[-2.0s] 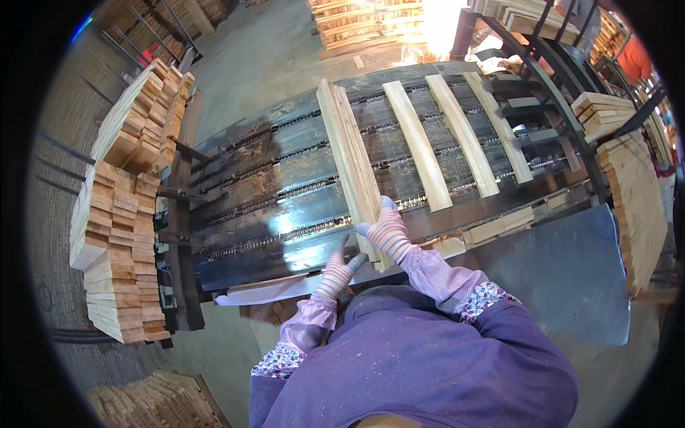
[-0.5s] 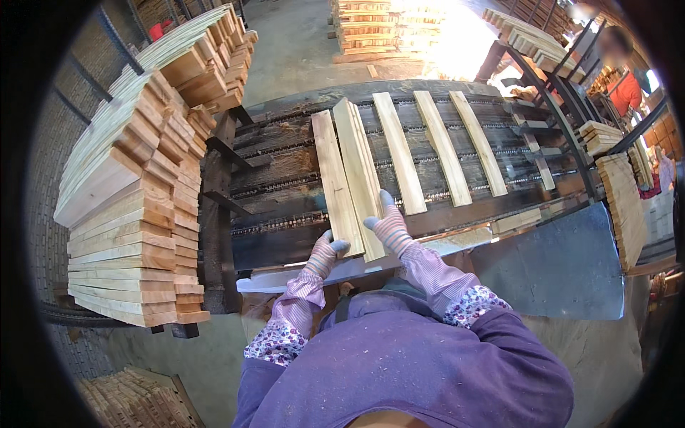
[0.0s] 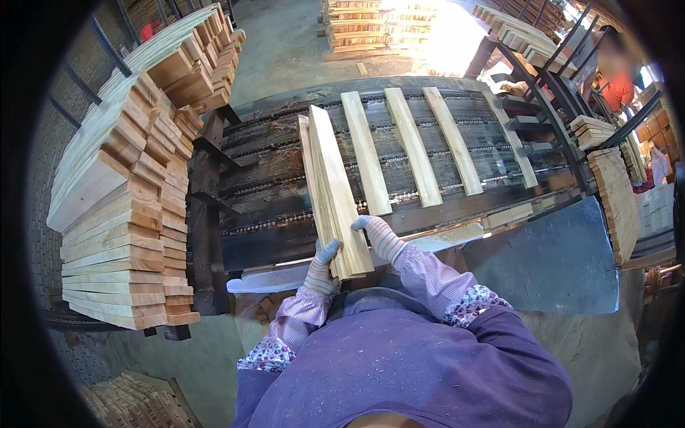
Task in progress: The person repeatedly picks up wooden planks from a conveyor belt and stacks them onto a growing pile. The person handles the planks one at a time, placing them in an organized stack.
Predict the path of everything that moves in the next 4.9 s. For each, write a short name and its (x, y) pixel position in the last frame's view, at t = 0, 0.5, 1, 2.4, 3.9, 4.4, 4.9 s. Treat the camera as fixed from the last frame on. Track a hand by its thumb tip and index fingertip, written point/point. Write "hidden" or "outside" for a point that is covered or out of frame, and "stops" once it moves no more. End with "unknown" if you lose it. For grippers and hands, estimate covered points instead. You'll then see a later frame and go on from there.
pale wooden plank: (318, 193) (297, 185) hidden hidden hidden hidden hidden
pale wooden plank: (366, 152) (352, 150) (356, 125) (512, 119) (510, 116) (516, 126) (520, 137)
pale wooden plank: (413, 146) (413, 146) (413, 146) (350, 132) (431, 137) (433, 129) (386, 135)
pale wooden plank: (454, 139) (454, 139) (454, 139) (454, 139) (454, 139) (483, 141) (505, 143)
left hand: (333, 240)/(343, 231) (356, 275)/(336, 238) (133, 221)/(53, 245) (345, 181)/(322, 168) (405, 204)/(397, 191) (426, 193)/(419, 192) (373, 209)/(353, 182)
right hand: (352, 222)/(348, 224) (343, 192)/(356, 167) (345, 169)/(349, 146) (498, 191)/(496, 163) (477, 189)/(458, 165) (448, 203)/(431, 183) (469, 197)/(469, 170)

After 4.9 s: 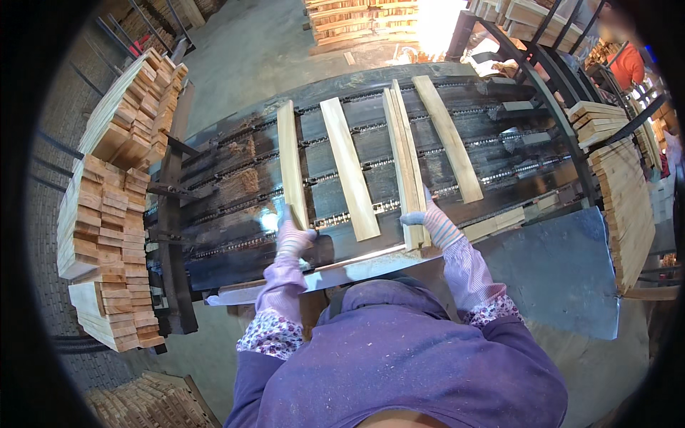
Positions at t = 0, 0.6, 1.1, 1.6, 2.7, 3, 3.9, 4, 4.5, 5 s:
pale wooden plank: (408, 166) (447, 134) (395, 128) (387, 147) (388, 171) (426, 134) (413, 136) (397, 128) (396, 112) (343, 103)
pale wooden plank: (291, 166) (292, 166) (291, 180) (297, 174) (364, 180) (346, 185) (176, 156) (77, 202) (83, 247) (81, 279)
pale wooden plank: (401, 169) (442, 139) (393, 128) (379, 151) (381, 174) (427, 133) (413, 136) (398, 128) (396, 112) (343, 102)
pale wooden plank: (349, 168) (349, 168) (316, 178) (288, 215) (520, 152) (457, 156) hidden (40, 237) (73, 256) (72, 285)
pale wooden plank: (447, 137) (447, 137) (405, 133) (374, 162) (419, 168) (466, 127) (421, 143) (408, 134) (370, 117) (266, 104)
left hand: (309, 230)/(290, 204) (321, 218)/(301, 204) (313, 232)/(294, 209) (289, 241)/(308, 214) (370, 245)/(366, 213) (321, 225)/(354, 219) (222, 269)/(193, 242) (148, 292)/(109, 274) (85, 225)/(87, 240) (62, 253)/(65, 266)
right hand: (402, 218)/(413, 181) (450, 195)/(455, 157) (406, 191)/(421, 150) (385, 188)/(391, 156) (399, 199)/(388, 181) (432, 186)/(451, 147) (440, 175)/(435, 144) (435, 173)/(425, 138) (435, 168)/(424, 122) (382, 154)/(373, 110)

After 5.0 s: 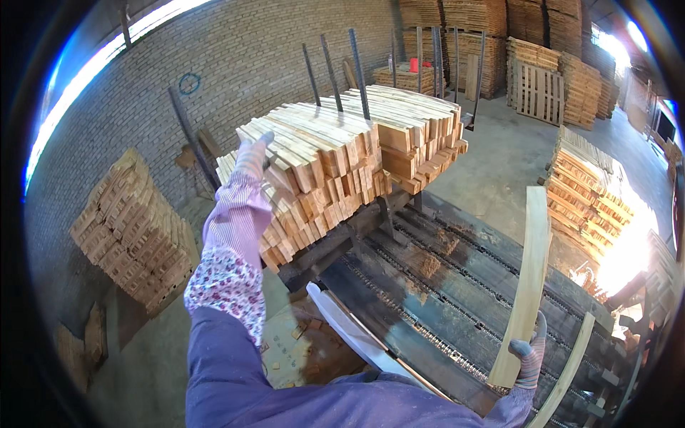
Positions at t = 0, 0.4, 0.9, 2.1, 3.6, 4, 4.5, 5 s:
pale wooden plank: (526, 287) (489, 121) (401, 66) (401, 84) stops
pale wooden plank: (526, 287) (488, 121) (401, 66) hidden hidden hidden hidden hidden
pale wooden plank: (526, 287) (488, 121) (400, 68) hidden hidden hidden hidden hidden
pale wooden plank: (567, 369) (567, 369) (567, 369) (505, 335) (494, 316) (478, 319) (439, 206) (223, 140)
pale wooden plank: hidden hidden hidden (563, 365) (523, 338) (488, 324) (436, 206) (222, 137)
left hand: (273, 134)/(259, 138) (267, 150)/(264, 153) (262, 156)/(267, 156) unknown
right hand: (517, 343)/(536, 310) (489, 205)/(522, 164) (421, 84)/(433, 65) (481, 367)/(506, 359) (502, 362)/(505, 346) (458, 345)/(464, 340) (434, 289)/(450, 258) (243, 156)/(246, 141)

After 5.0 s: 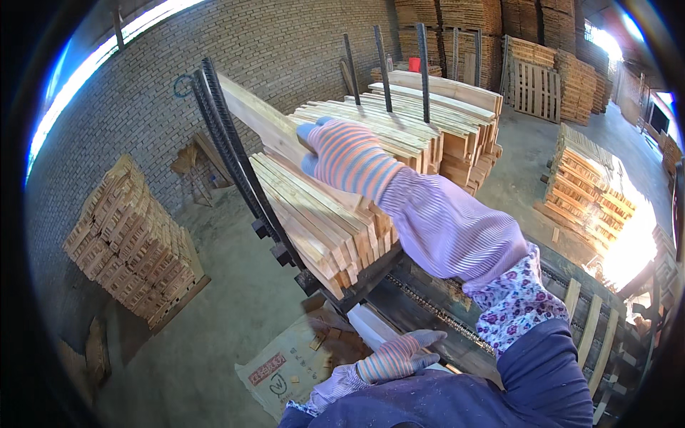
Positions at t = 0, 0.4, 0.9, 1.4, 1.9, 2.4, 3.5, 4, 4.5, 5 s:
pale wooden plank: (284, 139) (311, 173) (321, 173) hidden hidden hidden hidden hidden hidden hidden
pale wooden plank: (286, 136) (313, 168) (325, 166) hidden hidden hidden hidden hidden hidden hidden
pale wooden plank: (569, 303) (569, 303) (569, 303) (569, 303) (518, 303) (517, 295) (557, 327) (560, 330) (570, 340) (568, 335)
pale wooden plank: (589, 332) (589, 332) (589, 332) (589, 332) (544, 321) (547, 308) (554, 327) (556, 332) (570, 342) (568, 337)
pale wooden plank: (605, 351) (605, 351) (605, 351) (605, 351) (605, 351) (605, 351) (583, 331) (583, 335) stops
pale wooden plank: hidden hidden hidden (591, 341) (591, 341) (591, 341) (591, 341) (591, 341) (560, 322) (576, 326)
left hand: (438, 358)/(443, 331) (398, 352)/(408, 325) (399, 346)/(412, 325) (417, 345)/(428, 335) (473, 363)/(482, 336) (465, 352)/(473, 324) (517, 375)/(517, 340) (522, 366)/(518, 342) (507, 378)/(516, 350) (531, 372)/(531, 342)
right hand: (316, 161)/(315, 142) (302, 168)/(323, 156) (301, 149)/(321, 131) (545, 332)/(556, 326) (509, 372)/(526, 368) (512, 341)/(528, 330) (514, 356)/(516, 345) (523, 359)/(526, 341) (532, 371)/(550, 356) (534, 360)/(542, 345)

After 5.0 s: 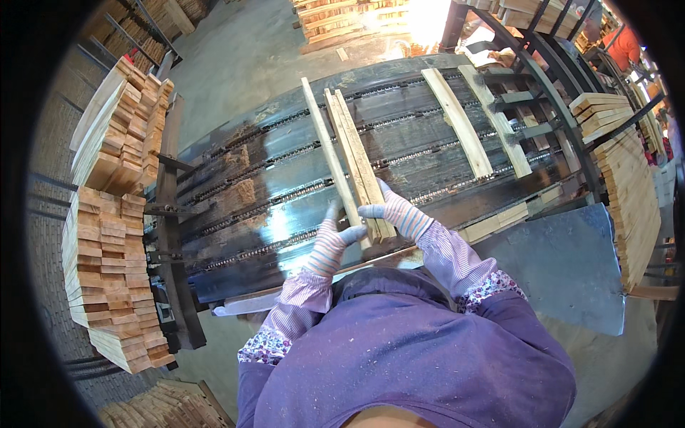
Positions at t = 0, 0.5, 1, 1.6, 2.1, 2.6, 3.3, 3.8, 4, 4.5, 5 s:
pale wooden plank: (352, 167) (320, 174) (127, 108) (81, 120) (82, 132) (86, 133) hidden hidden hidden hidden hidden
pale wooden plank: (359, 165) (327, 172) (127, 108) (79, 121) (81, 131) (85, 132) hidden hidden hidden hidden hidden
pale wooden plank: (365, 163) (326, 171) (120, 112) (78, 120) (79, 130) (85, 130) hidden hidden hidden hidden hidden
pale wooden plank: (334, 160) (306, 178) (109, 122) (78, 128) (82, 134) (88, 134) hidden hidden hidden hidden hidden
pale wooden plank: (458, 122) (458, 122) (458, 122) (458, 122) (458, 122) (458, 122) (286, 190) (292, 193) (294, 189) (307, 188) (299, 183)
pale wooden plank: (497, 120) (497, 120) (497, 120) (497, 120) (497, 120) (497, 120) (497, 120) (349, 151) (340, 163) (311, 185) (306, 183)
short wooden plank: hidden hidden hidden hidden hidden hidden (360, 143) (360, 143) (360, 143) (353, 142) (323, 151)
left hand: (364, 228)/(343, 193) (348, 228)/(342, 211) (283, 254)/(284, 249) (284, 253)/(284, 254) (283, 254)/(283, 255) (278, 253)/(278, 255) (281, 229)/(306, 226) (308, 244)/(310, 231) (315, 238)/(311, 227) (322, 238)/(320, 223) (312, 233)/(315, 223)
right hand: (357, 212)/(363, 180) (352, 190)/(336, 196) (164, 143)/(178, 90) (80, 109)/(92, 102) (93, 122)/(89, 102) (197, 87)/(196, 61) (292, 241)/(297, 217) (342, 208)/(346, 179) (350, 214)/(337, 191) (356, 202)/(367, 164) (352, 194)/(344, 179)

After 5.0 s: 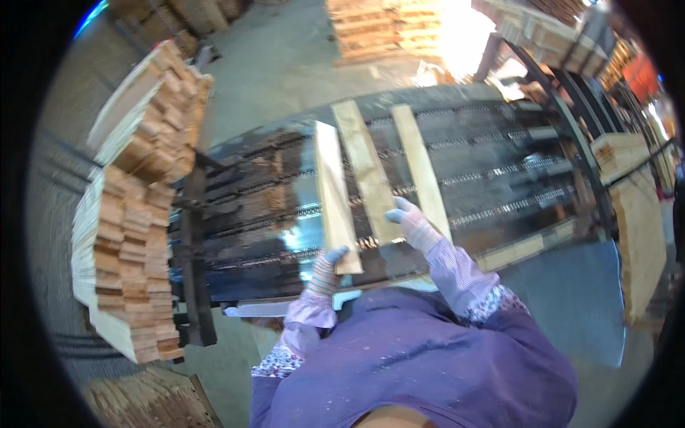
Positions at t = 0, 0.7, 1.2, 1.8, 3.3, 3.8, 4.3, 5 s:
pale wooden plank: (336, 198) (301, 225) (280, 202) (286, 207) (373, 169) (409, 185) (425, 175) (400, 196)
pale wooden plank: (336, 198) (292, 226) (270, 202) (281, 206) (386, 165) (426, 181) (440, 172) (415, 190)
short wooden plank: (367, 171) (93, 156) (112, 158) hidden hidden hidden hidden hidden
pale wooden plank: (422, 173) (422, 173) (422, 173) (363, 184) (355, 176) (351, 198) (381, 183) (375, 196)
pale wooden plank: hidden hidden hidden (511, 162) (511, 162) (494, 152) (496, 160) (479, 173)
left hand: (343, 248)/(345, 239) (303, 274)/(304, 249) (281, 264)/(286, 243) (288, 262)/(296, 240) (377, 262)/(381, 235) (383, 248)/(390, 240) (417, 234)/(416, 225) (401, 232)/(403, 229)
right hand: (386, 215)/(379, 199) (124, 149)/(114, 138) (215, 122)/(212, 96) (331, 227)/(347, 195) (393, 230)/(397, 194) (464, 209)/(477, 183) (469, 189)/(454, 182) (423, 226)/(424, 191)

